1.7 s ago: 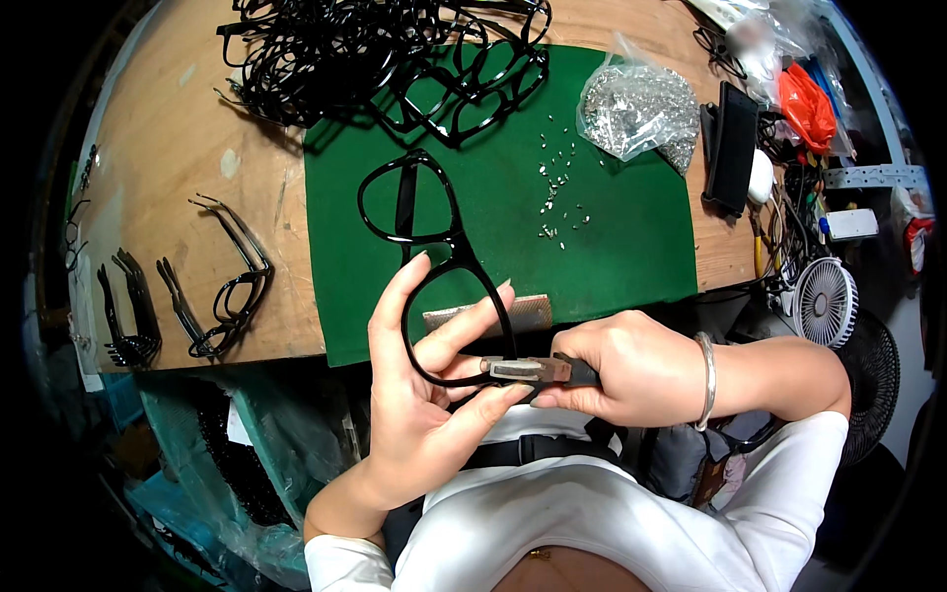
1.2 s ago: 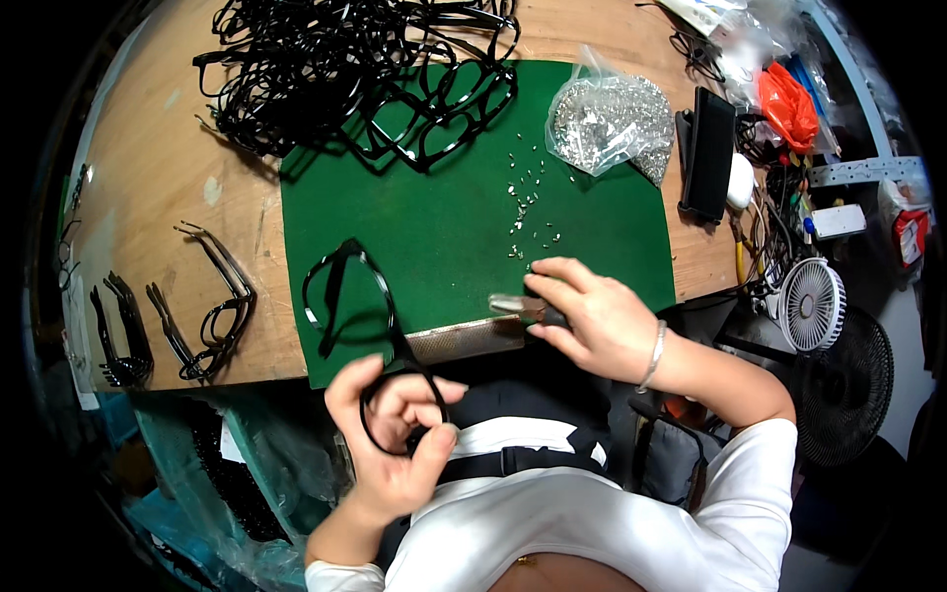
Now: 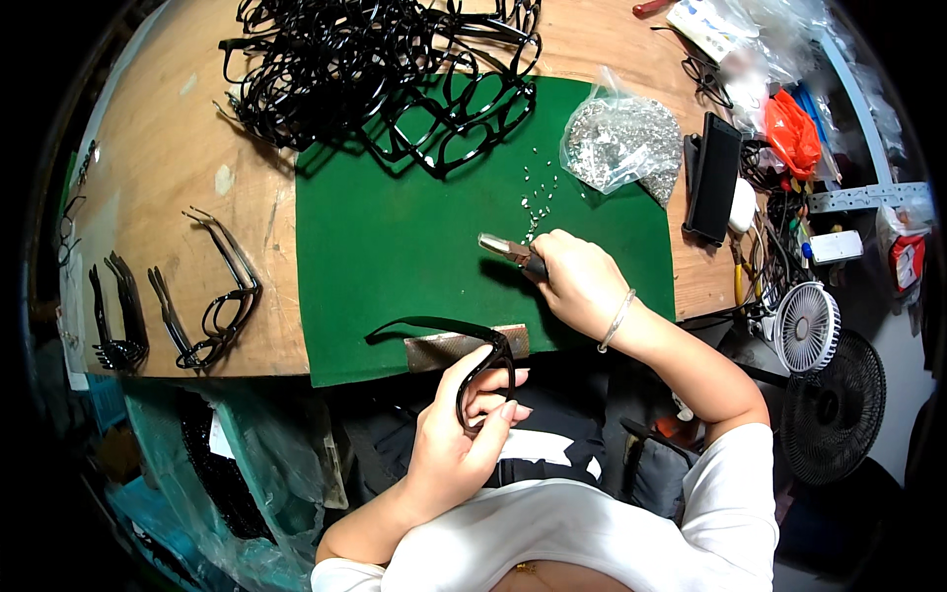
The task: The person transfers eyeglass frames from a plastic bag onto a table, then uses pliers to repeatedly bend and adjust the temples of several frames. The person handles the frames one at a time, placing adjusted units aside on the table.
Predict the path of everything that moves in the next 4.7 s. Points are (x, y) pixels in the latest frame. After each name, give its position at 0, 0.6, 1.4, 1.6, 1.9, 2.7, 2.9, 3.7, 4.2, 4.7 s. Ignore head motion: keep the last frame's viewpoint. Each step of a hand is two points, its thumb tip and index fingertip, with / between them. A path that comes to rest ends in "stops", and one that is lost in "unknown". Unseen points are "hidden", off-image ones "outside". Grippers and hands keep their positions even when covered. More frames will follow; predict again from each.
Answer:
metal pliers with dark handles: (521, 256) (544, 284) (538, 306) (551, 325) (567, 405) (556, 342) (476, 287) (549, 292) (573, 318) (548, 259)
black eyeglass frame: (481, 377) (487, 379) (479, 436) (474, 443) (473, 452) (479, 443) (515, 433) (215, 304) (232, 312) (232, 312)
black eyeglass frame: (482, 129) (482, 129) (482, 129) (482, 129) (482, 129) (482, 129) (482, 129) (482, 129) (482, 129) (355, 282)
left hand: (506, 409)/(487, 348) (517, 409)/(494, 342) (515, 455)/(503, 372) (503, 467)/(499, 387) (502, 475)/(512, 410) (503, 462)/(511, 390) (532, 476)/(538, 398) (238, 315)/(218, 286) (473, 117)/(463, 122) (425, 374)/(343, 302)
right hand: (539, 274)/(546, 260) (507, 330)/(510, 331) (513, 366)/(518, 374) (533, 384)/(537, 391) (564, 442)/(564, 425) (551, 398)/(548, 369) (464, 352)/(481, 300) (533, 327)/(535, 301) (570, 344)/(570, 314) (559, 287)/(559, 261)

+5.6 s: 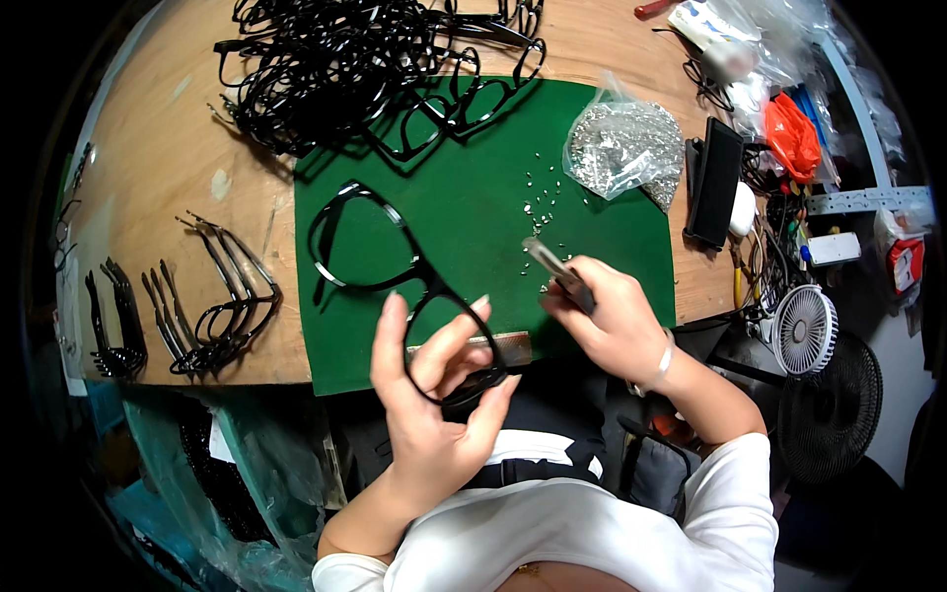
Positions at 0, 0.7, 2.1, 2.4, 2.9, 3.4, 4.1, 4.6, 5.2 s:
metal pliers with dark handles: (564, 275) (556, 323) (556, 336) (546, 322) (532, 289) (575, 311) (559, 298) (578, 378) (543, 400)
black eyeglass frame: (414, 284) (467, 275) (449, 295) (413, 360) (463, 384) (496, 383) (497, 425) (471, 448) (480, 448)
left hand: (511, 386)/(398, 295) (536, 401)/(447, 283) (515, 413)/(427, 294) (480, 441)/(409, 364) (491, 415)/(494, 402) (525, 416)/(503, 356) (528, 447)/(510, 372) (498, 476)/(500, 407) (506, 472)/(512, 408)
right hand: (554, 314)/(559, 298) (533, 387)/(526, 380) (552, 373)/(558, 308) (560, 340)/(565, 300) (551, 308)/(555, 292) (525, 354)/(528, 346) (523, 363)/(523, 352) (562, 424)/(561, 413) (549, 428)/(574, 397)

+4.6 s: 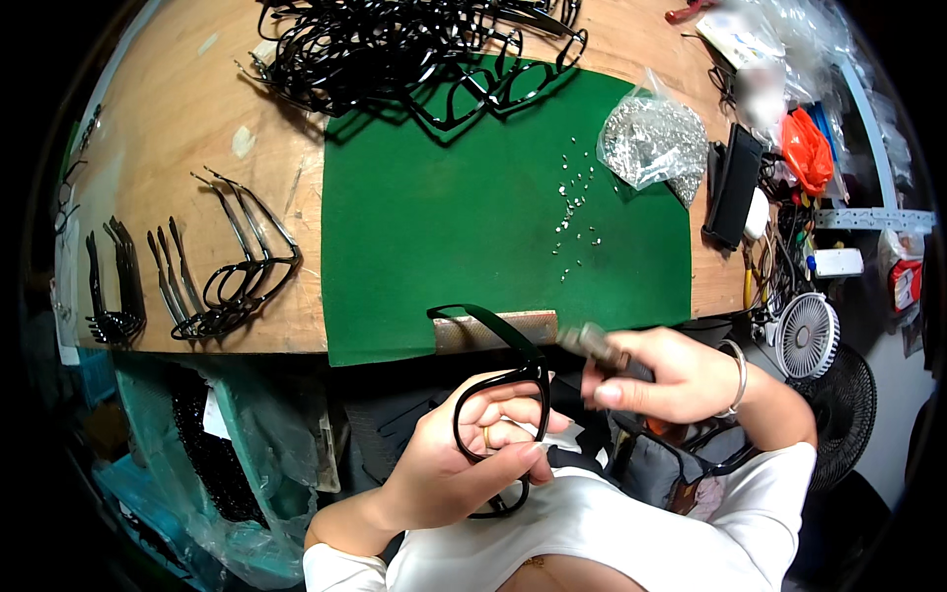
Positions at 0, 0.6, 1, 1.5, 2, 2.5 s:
metal pliers with dark handles: (611, 354) (571, 377) (580, 299) (584, 292) (607, 281) (612, 323)
black eyeglass frame: (502, 422) (511, 423) (519, 411) (261, 284) (248, 280) (239, 299)
left hand: (530, 451)/(533, 381) (535, 448)/(544, 382) (545, 433)/(543, 359) (302, 293)/(288, 252) (272, 288)/(241, 231) (527, 95)/(512, 91)
right hand: (598, 398)/(591, 390) (578, 405)/(599, 376) (580, 338)/(583, 313) (574, 320)/(578, 303) (590, 309)/(591, 292) (595, 342)/(595, 317)

